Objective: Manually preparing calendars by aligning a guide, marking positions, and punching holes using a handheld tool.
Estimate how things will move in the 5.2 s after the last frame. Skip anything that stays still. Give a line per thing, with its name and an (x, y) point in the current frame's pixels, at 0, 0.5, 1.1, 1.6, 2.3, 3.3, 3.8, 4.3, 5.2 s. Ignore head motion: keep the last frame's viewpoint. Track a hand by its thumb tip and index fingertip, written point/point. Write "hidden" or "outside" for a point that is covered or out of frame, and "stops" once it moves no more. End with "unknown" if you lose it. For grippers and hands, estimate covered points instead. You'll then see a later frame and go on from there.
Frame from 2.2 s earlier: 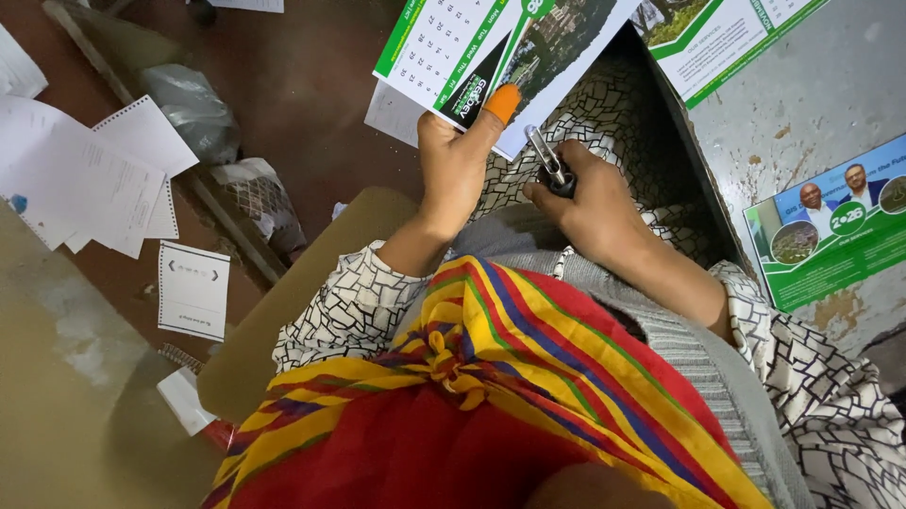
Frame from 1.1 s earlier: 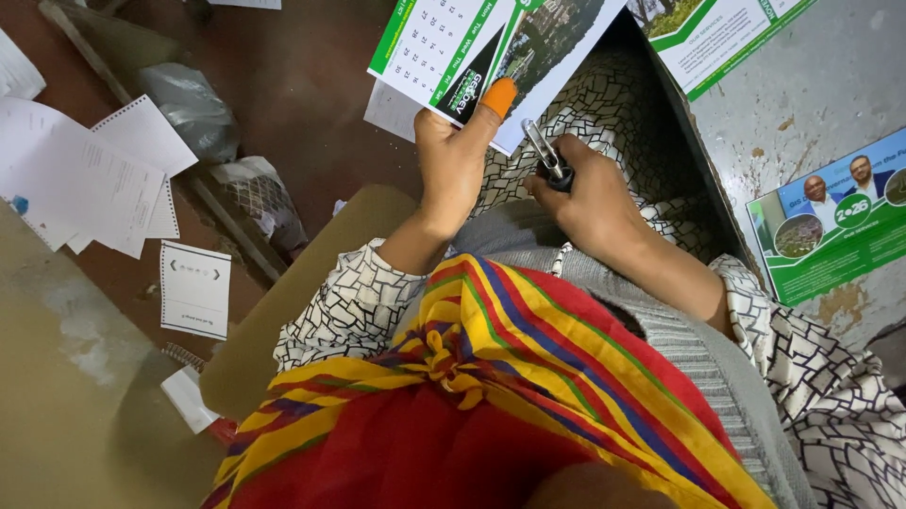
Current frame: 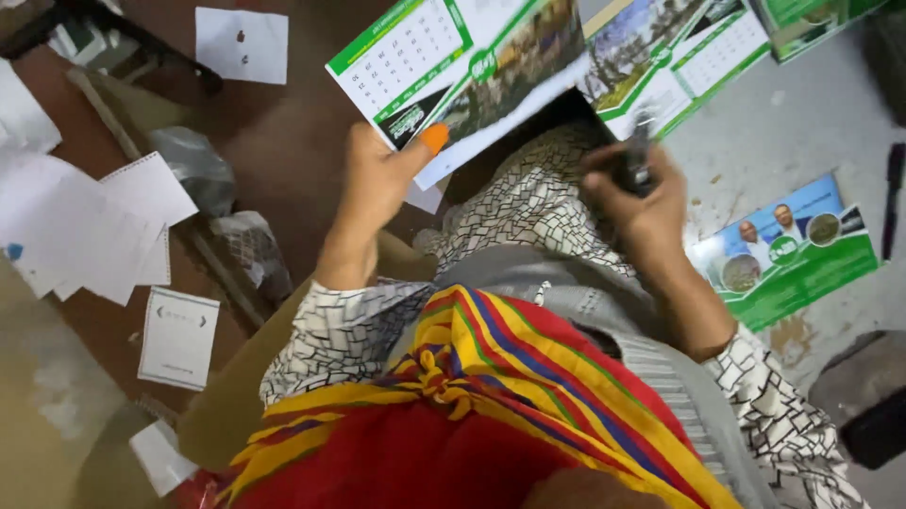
black-handled hole punch: (638, 158) (683, 154) (653, 151) (574, 209) (565, 205) (560, 206) stops
calendar pages with May on top: (460, 68) (527, 122) (506, 111) (452, 100) (472, 111) (482, 116) (480, 119) stops
left hand: (436, 143)/(441, 134) (465, 177)/(469, 161) (532, 203)/(524, 167) (513, 170)/(512, 152) (518, 178)/(523, 161) (532, 175)/(533, 162) (530, 180)/(524, 156) (526, 180)/(523, 159) (528, 181)/(524, 163)
right hand: (586, 174)/(596, 155) (630, 192)/(632, 149) (596, 189)/(602, 146) (538, 246)/(544, 229) (538, 231)/(552, 227) (540, 231)/(548, 226) (539, 234)/(544, 230) stops

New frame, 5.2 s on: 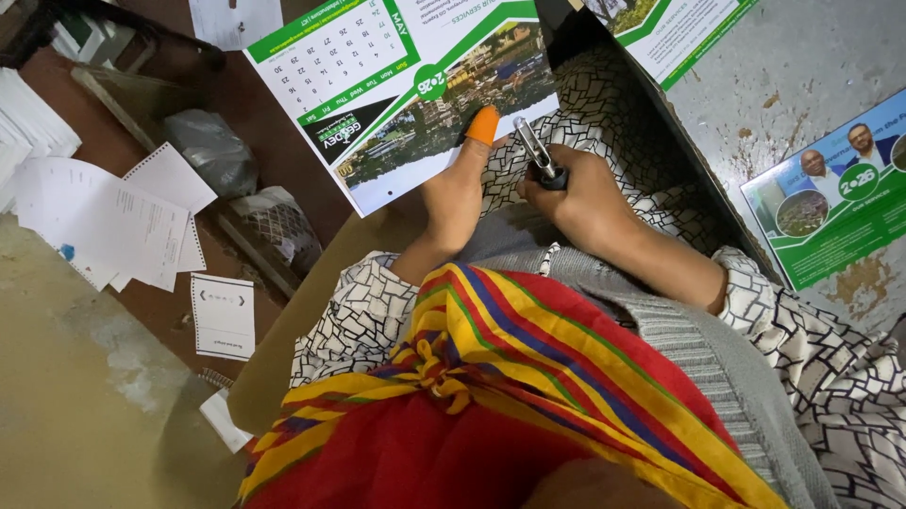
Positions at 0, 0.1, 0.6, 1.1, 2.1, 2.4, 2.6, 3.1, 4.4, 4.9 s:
black-handled hole punch: (542, 158) (542, 159) (532, 150) (604, 157) (781, 218) outside outside outside stops
calendar pages with May on top: (411, 83) (412, 83) (406, 69) (402, 81) outside outside stops
calendar pages with green and blue cover: (842, 189) (842, 189) (842, 189) (842, 189) (842, 189) (842, 189) (842, 189) (742, 218) (806, 175) (787, 162)
left hand: (498, 133)/(490, 114) (497, 134)/(493, 119) (489, 112)/(478, 112) (438, 170)/(409, 125) outside (713, 46)/(729, 3) (721, 184)/(748, 166) (618, 205)/(634, 187) (743, 150)/(761, 128) (685, 172)/(716, 135)
right hand: (524, 191)/(530, 186) (525, 190)/(530, 187) (517, 191)/(524, 183) (578, 196)/(603, 153) (781, 263)/(833, 218) outside outside (835, 259)/outside (854, 209)/(895, 211) (833, 211)/(884, 176)

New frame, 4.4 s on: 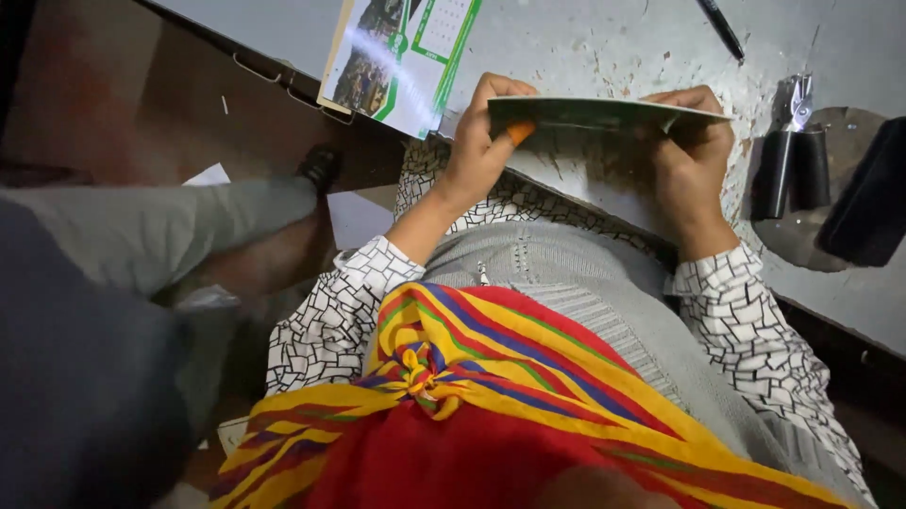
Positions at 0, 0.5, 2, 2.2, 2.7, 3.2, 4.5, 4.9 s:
black-handled hole punch: (793, 156) (793, 156) (738, 168) (569, 204) (473, 195) (442, 197) stops
calendar pages with green and blue cover: (606, 116) (593, 112) (438, 114) (411, 101) (365, 90) (360, 94) (365, 96) (367, 98)
left hand: (533, 120)/(531, 101) (514, 153)/(520, 118) (425, 180)/(420, 157) (416, 167)/(408, 146) (384, 163)/(368, 145) stops
right hand: (644, 125)/(663, 114) (633, 133)/(648, 94) (721, 141)/(732, 129) (540, 241)/(530, 216) (474, 228)/(476, 204) (445, 226)/(448, 199) (447, 227)/(451, 205) (448, 227)/(452, 207)

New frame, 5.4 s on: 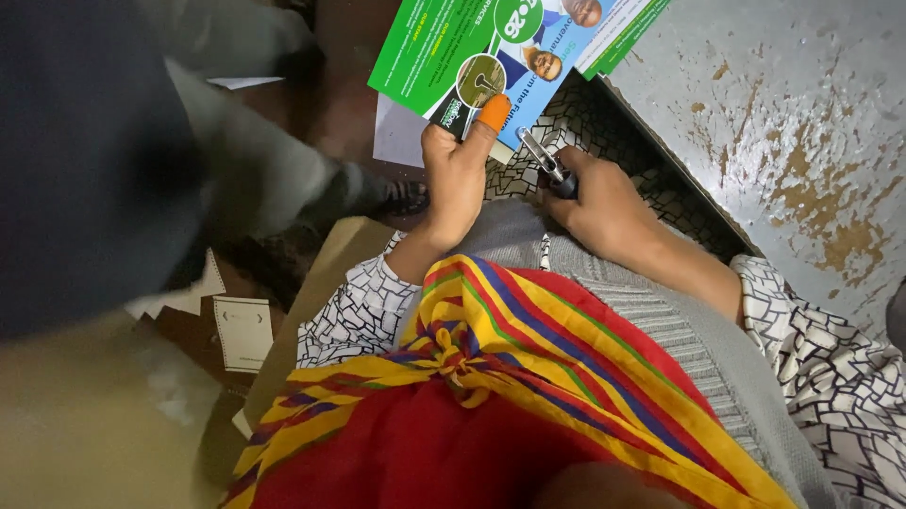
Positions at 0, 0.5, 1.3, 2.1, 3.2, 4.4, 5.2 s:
black-handled hole punch: (552, 168) (470, 168) (558, 100) (565, 107) (484, 178) (489, 178) (588, 174)
calendar pages with green and blue cover: (503, 34) (377, 75) (412, 123) (419, 104) (353, 133) (359, 134) (321, 108)
left hand: (497, 118)/(483, 91) (408, 146)/(395, 131) (380, 187)/(381, 173) (488, 157)/(473, 127) (430, 158)/(403, 133) (443, 156)/(407, 132) (403, 135)/(381, 115)
right hand: (544, 203)/(551, 183) (473, 188)/(489, 176) (528, 157)/(516, 121) (532, 153)/(521, 115) (476, 217)/(490, 196) (484, 212)/(492, 204) (565, 212)/(587, 167)

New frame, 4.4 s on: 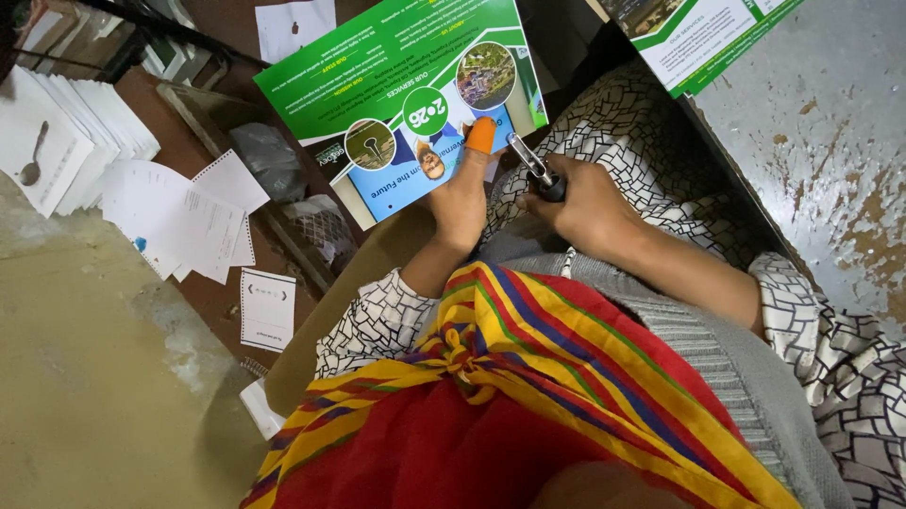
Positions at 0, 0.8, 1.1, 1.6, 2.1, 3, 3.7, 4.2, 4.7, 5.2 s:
black-handled hole punch: (539, 173) (643, 181) outside outside stops
calendar pages with green and blue cover: (411, 106) (379, 72) (500, 83) (686, 26) outside (828, 85) outside outside outside outside
brown cardboard guide strip: hidden outside outside hidden hidden hidden (750, 9) outside outside outside
left hand: (495, 143)/(460, 112) (458, 115)/(439, 90) (530, 176)/(523, 150) (615, 62)/outside (648, 9)/outside (795, 65)/outside (733, 71)/(749, 23) outside outside (863, 112)/(875, 61)
right hand: (529, 207)/(537, 200) (619, 221)/(647, 176) outside (803, 151)/(867, 86) (713, 109)/(784, 21) (863, 78)/outside outside outside outside (883, 138)/outside

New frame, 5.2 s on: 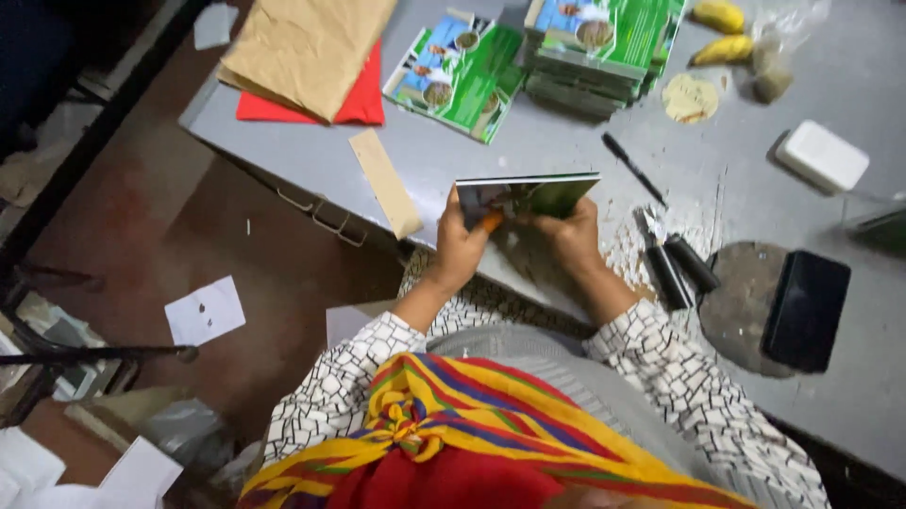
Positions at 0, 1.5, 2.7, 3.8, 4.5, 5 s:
calendar pages with green and blue cover: (524, 198) (490, 177) (530, 155) (583, 8) (574, 11) (574, 11)
left hand: (503, 218)/(486, 197) (481, 213)/(469, 185) (455, 121)/(463, 114) (485, 5)/(487, 7) (410, 8)/(403, 16) (369, 75)/(364, 71)
right hand: (520, 225)/(532, 210) (540, 215)/(542, 195) (626, 168)/(617, 151) (668, 31)/(668, 14) (639, 64)/(638, 42) (454, 133)/(437, 122)

